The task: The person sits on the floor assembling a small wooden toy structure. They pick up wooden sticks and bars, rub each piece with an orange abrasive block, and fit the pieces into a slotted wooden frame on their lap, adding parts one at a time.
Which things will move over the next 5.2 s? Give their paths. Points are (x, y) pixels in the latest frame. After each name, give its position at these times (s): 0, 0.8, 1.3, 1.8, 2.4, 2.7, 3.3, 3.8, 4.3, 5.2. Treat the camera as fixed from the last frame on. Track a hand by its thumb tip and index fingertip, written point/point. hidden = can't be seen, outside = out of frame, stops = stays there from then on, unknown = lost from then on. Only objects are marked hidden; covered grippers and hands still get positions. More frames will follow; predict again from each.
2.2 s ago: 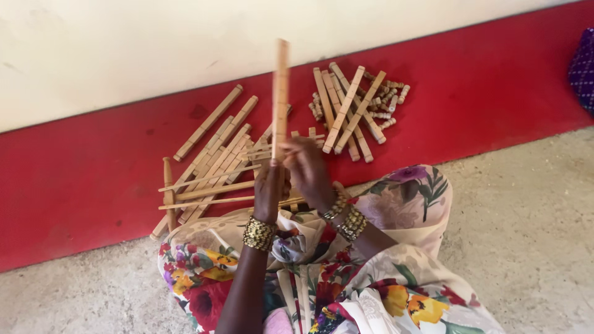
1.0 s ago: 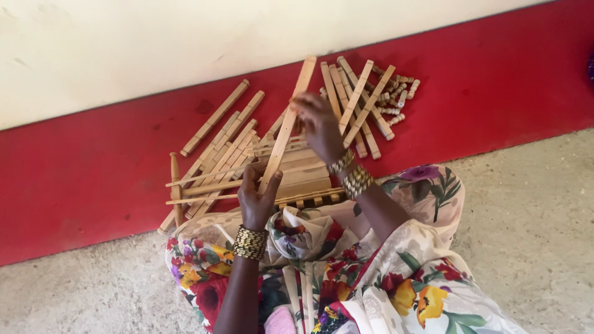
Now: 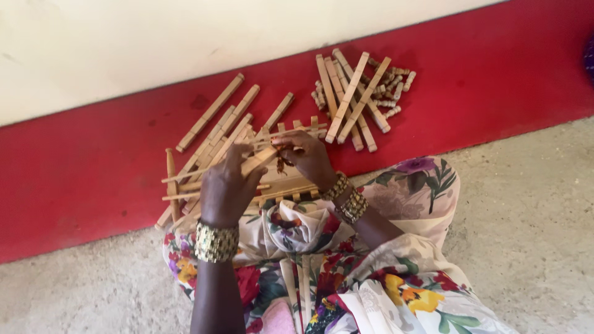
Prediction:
long square wooden bar: (264, 157) (255, 135) (248, 109) (266, 125) (254, 134) (241, 118) (254, 119) (264, 128) (250, 126) (271, 124)
small orange-brown rag: (281, 157) (273, 142) (275, 141) (276, 141) (269, 148) (270, 148) (272, 148) (274, 149) (272, 140) (268, 118)
left hand: (262, 165)/(248, 152) (242, 115)/(244, 111) (256, 104)/(251, 102) (265, 111)/(263, 101) (252, 108)/(241, 118) (257, 110)/(247, 110) (261, 119)/(250, 109) (255, 119)/(251, 99) (241, 125)/(237, 110) (276, 129)/(273, 114)
right hand: (284, 153)/(278, 142) (271, 139)/(262, 126) (257, 123)/(258, 99) (275, 141)/(272, 115) (266, 147)/(265, 121) (256, 135)/(249, 118) (264, 136)/(261, 119) (268, 146)/(262, 129) (265, 137)/(257, 112) (282, 126)/(267, 115)

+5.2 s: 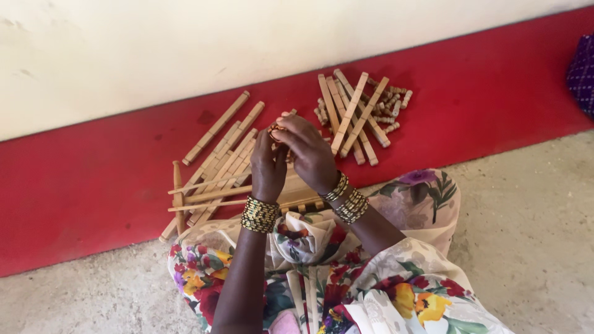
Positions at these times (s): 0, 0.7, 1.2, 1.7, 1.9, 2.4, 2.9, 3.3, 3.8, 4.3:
long square wooden bar: (277, 137) (279, 136) (284, 154) (274, 135) (273, 139) (265, 136) (275, 137) (280, 141) (220, 141) (262, 108)
small orange-brown rag: (276, 131) (287, 132) (294, 133) (282, 128) (282, 137) (275, 136) (275, 131) (283, 149) (292, 171) (297, 162)
left hand: (281, 142)/(279, 128) (284, 139)/(275, 123) (275, 142)/(267, 129) (278, 141)/(270, 129) (272, 149)/(259, 130) (271, 139)/(261, 133) (275, 144)/(268, 129) (280, 148)/(276, 138) (179, 127)/(185, 114) (270, 147)/(281, 144)
right hand: (288, 139)/(275, 128) (300, 148)/(287, 122) (302, 133)/(297, 123) (285, 135)/(280, 122) (282, 148)/(284, 135) (280, 150)/(279, 130) (287, 148)/(284, 128) (292, 158)/(293, 141) (295, 174)/(285, 155) (293, 168)/(290, 173)

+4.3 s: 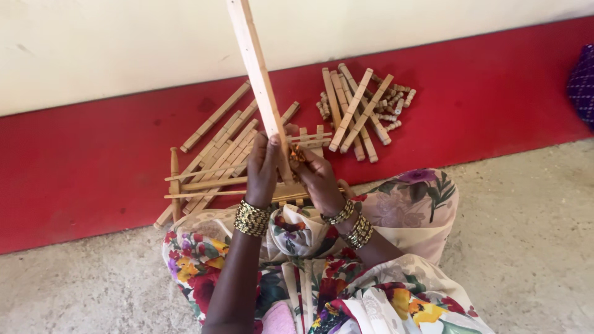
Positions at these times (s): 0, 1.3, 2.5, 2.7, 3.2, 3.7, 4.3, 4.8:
long square wooden bar: (265, 97) (303, 105) (298, 115) (295, 117) (290, 155) (269, 172) (286, 156) (301, 159)
small orange-brown rag: (297, 155) (300, 114) (302, 101) (292, 125) (293, 144) (278, 162) (281, 131) (291, 131)
left hand: (271, 138)/(282, 136) (285, 152)/(297, 155) (300, 176)/(286, 162) (296, 175)/(279, 160) (278, 191)/(268, 169) (273, 168)/(260, 160) (274, 145)/(270, 132) (295, 137)/(279, 108)
right hand: (293, 160)/(289, 166) (304, 117)/(297, 104) (308, 102)/(301, 91) (300, 128)/(287, 117) (300, 143)/(291, 138) (282, 163)/(276, 158) (295, 138)/(287, 124) (302, 128)/(298, 119)

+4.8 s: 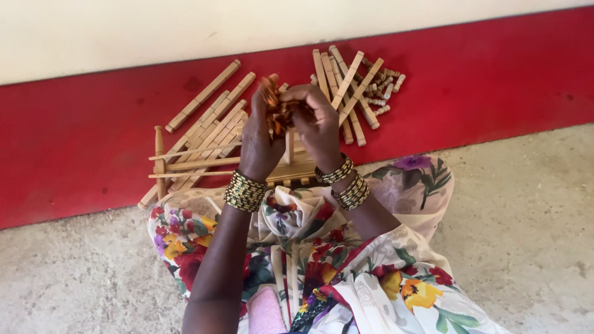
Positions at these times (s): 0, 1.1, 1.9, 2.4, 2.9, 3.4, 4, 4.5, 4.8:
long square wooden bar: (290, 139) (279, 131) (273, 127) (267, 126) (275, 132) (253, 125) (209, 83) (232, 99) (238, 97)
small orange-brown rag: (279, 109) (284, 103) (278, 120) (282, 137) (282, 111) (270, 127) (281, 138) (291, 148) (300, 146)
left hand: (283, 117)/(267, 86) (271, 109)/(268, 92) (263, 110)/(273, 106) (270, 126)/(271, 109) (265, 116)/(272, 98) (256, 128)/(264, 114) (211, 92)/(237, 85) (268, 132)/(274, 129) (256, 137)/(267, 140)
right hand: (291, 107)/(286, 96) (292, 100)/(283, 102) (279, 129)/(276, 110) (279, 151)/(278, 135) (282, 119)/(282, 108) (273, 140)/(273, 131) (281, 147)/(277, 124) (292, 155)/(287, 146) (302, 147)/(297, 141)

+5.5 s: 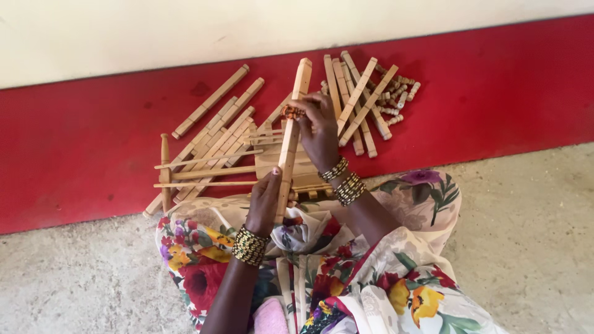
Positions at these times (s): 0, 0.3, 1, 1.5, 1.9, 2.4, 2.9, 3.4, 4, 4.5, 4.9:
long square wooden bar: (291, 139) (278, 116) (288, 121) (300, 139) (288, 125) (293, 153) (270, 169) (251, 158) (252, 153) (269, 149) (269, 144)
small orange-brown rag: (292, 112) (271, 168) (287, 141) (309, 124) (275, 161) (301, 138) (286, 152) (270, 156) (269, 157) (288, 150) (284, 154)
left hand: (273, 170)/(290, 184) (259, 157)/(283, 168) (287, 170)/(275, 159) (291, 187)/(282, 173) (263, 167)/(275, 167) (279, 180)/(267, 171) (272, 176)/(257, 164) (257, 152)/(247, 139) (259, 149)/(256, 141) (264, 153)/(258, 131) (256, 146)/(250, 126)
right hand: (294, 115)/(289, 105) (281, 168)/(273, 161) (296, 141)/(285, 129) (313, 125)/(308, 115) (283, 160)/(274, 153) (304, 134)/(298, 126) (286, 153)/(283, 143) (269, 159)/(264, 145) (275, 161)/(270, 146) (283, 152)/(282, 137) (285, 146)/(279, 131)

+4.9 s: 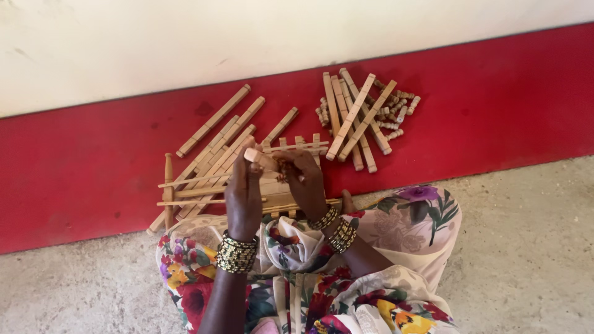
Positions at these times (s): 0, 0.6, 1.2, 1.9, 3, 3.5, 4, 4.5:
long square wooden bar: (267, 162) (269, 165) (266, 164) (265, 158) (257, 155) (258, 159) (265, 163) (274, 161)
small orange-brown rag: (283, 172) (285, 174) (280, 162) (278, 158) hidden (267, 150) (279, 169) (289, 155)
left hand: (254, 165)/(248, 145) (254, 166)/(244, 141) (269, 168)/(255, 154) (265, 164)/(258, 141) (259, 159)/(247, 146) (251, 162)/(238, 142) (256, 161)/(244, 149) (258, 157)/(249, 144)
right hand: (284, 164)/(277, 149) (287, 165)/(279, 152) (283, 169)/(280, 152) (281, 161)/(276, 146) (269, 170)/(263, 145) (277, 165)/(269, 145) (286, 164)/(278, 153) (289, 157)/(285, 151)

